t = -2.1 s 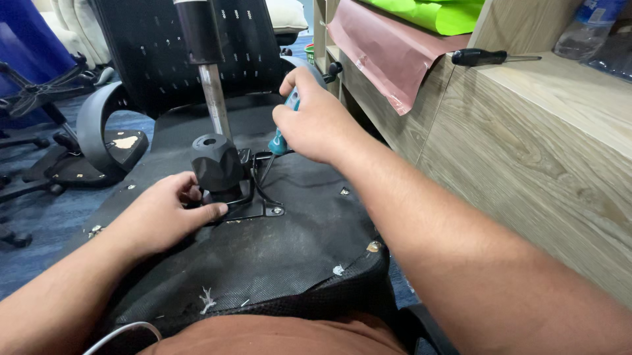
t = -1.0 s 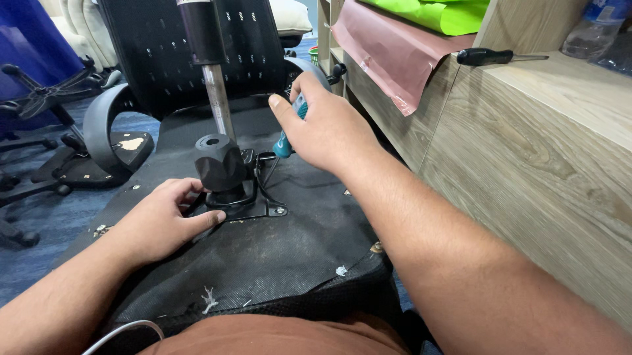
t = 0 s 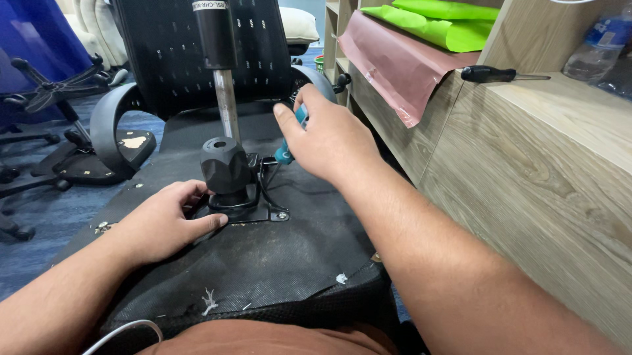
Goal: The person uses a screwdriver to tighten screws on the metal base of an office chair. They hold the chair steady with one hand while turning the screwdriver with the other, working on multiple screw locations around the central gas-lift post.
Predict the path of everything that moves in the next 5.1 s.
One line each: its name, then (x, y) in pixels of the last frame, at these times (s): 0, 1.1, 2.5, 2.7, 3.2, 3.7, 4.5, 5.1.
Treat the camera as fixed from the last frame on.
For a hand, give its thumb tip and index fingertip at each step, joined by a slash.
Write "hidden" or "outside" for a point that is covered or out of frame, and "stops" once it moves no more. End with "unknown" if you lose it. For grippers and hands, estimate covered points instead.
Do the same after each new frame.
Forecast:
teal-handled screwdriver: (286, 150) (308, 151) (304, 148) (302, 148) (302, 148) (300, 146) (294, 144) (296, 145)
right hand: (286, 118)/(307, 118) (313, 102)/(331, 114) (317, 109)/(323, 116) (315, 99)/(326, 118) (307, 102)/(313, 105) (310, 107)/(313, 105) (297, 95)/(311, 94) (291, 99)/(312, 103)

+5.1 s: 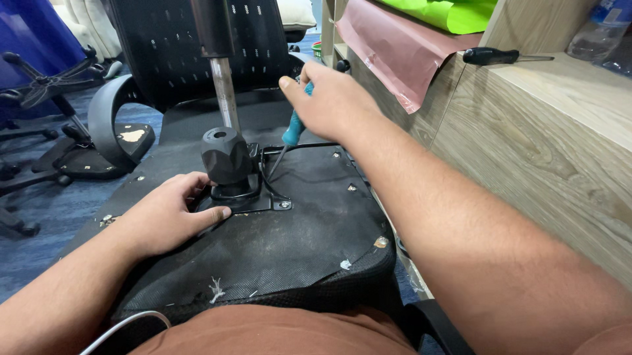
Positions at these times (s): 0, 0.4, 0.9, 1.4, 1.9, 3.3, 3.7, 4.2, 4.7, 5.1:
right hand: (287, 86)/(308, 90) (289, 75)/(308, 90) (297, 92)/(306, 94) (300, 97)/(303, 94) (294, 81)/(313, 97) (303, 95)/(307, 95) (304, 97)/(307, 96) (302, 96)/(313, 102) (287, 78)/(305, 91) (289, 85)/(309, 98)

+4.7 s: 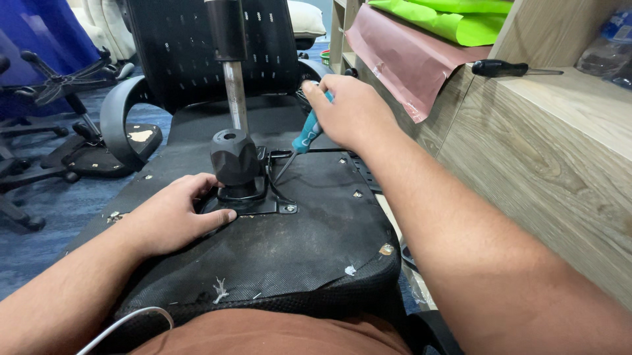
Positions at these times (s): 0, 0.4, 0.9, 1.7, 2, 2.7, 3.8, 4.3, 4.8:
right hand: (300, 83)/(317, 97) (302, 90)/(321, 104) (310, 104)/(316, 100) (307, 93)/(320, 103) (310, 103)/(319, 106) (310, 102)/(312, 100) (312, 96)/(319, 93) (307, 107)/(303, 86) (302, 101)/(303, 94)

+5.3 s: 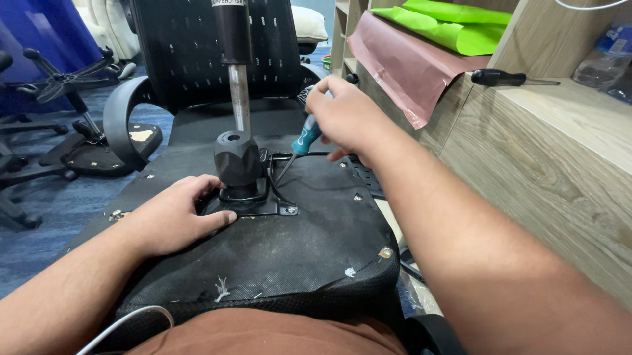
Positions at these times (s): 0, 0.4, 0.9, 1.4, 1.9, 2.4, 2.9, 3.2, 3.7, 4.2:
right hand: (312, 102)/(313, 109) (306, 103)/(308, 101) (304, 95)/(319, 103) (307, 94)/(323, 111) (302, 102)/(308, 99) (306, 108)/(305, 97) (299, 112)/(300, 88) (307, 102)/(323, 110) (312, 104)/(319, 103) (316, 111)/(321, 108)

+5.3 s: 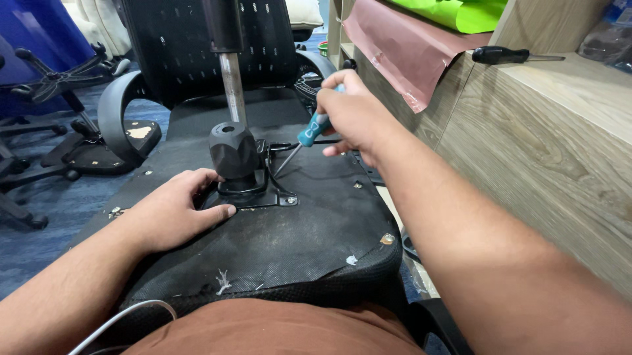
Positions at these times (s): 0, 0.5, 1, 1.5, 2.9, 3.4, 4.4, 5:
teal-handled screwdriver: (310, 133) (322, 142) (326, 150) stops
right hand: (317, 101)/(321, 94) (344, 117)/(355, 108) (356, 115)/(361, 127) (344, 110)/(358, 122) (349, 131)/(357, 116) (349, 130)/(354, 127) (343, 115)/(354, 123) (350, 125)/(353, 119)

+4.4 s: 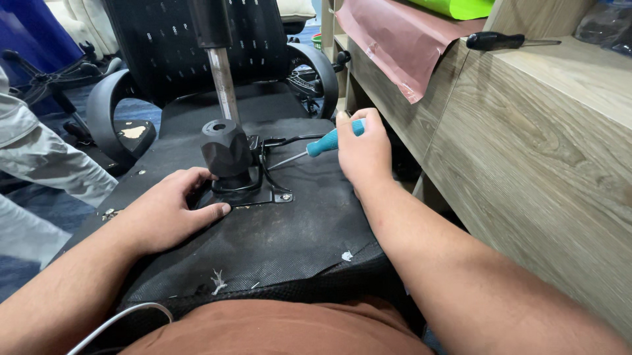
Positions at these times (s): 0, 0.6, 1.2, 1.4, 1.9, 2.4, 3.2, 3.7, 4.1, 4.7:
right hand: (336, 107)/(347, 116) (343, 118)/(346, 111) (339, 100)/(345, 117) (345, 123)/(347, 113) (342, 123)/(352, 126) (339, 104)/(352, 116) (342, 108)/(347, 117) (335, 102)/(347, 117) (338, 108)/(348, 119) (342, 120)/(348, 110)

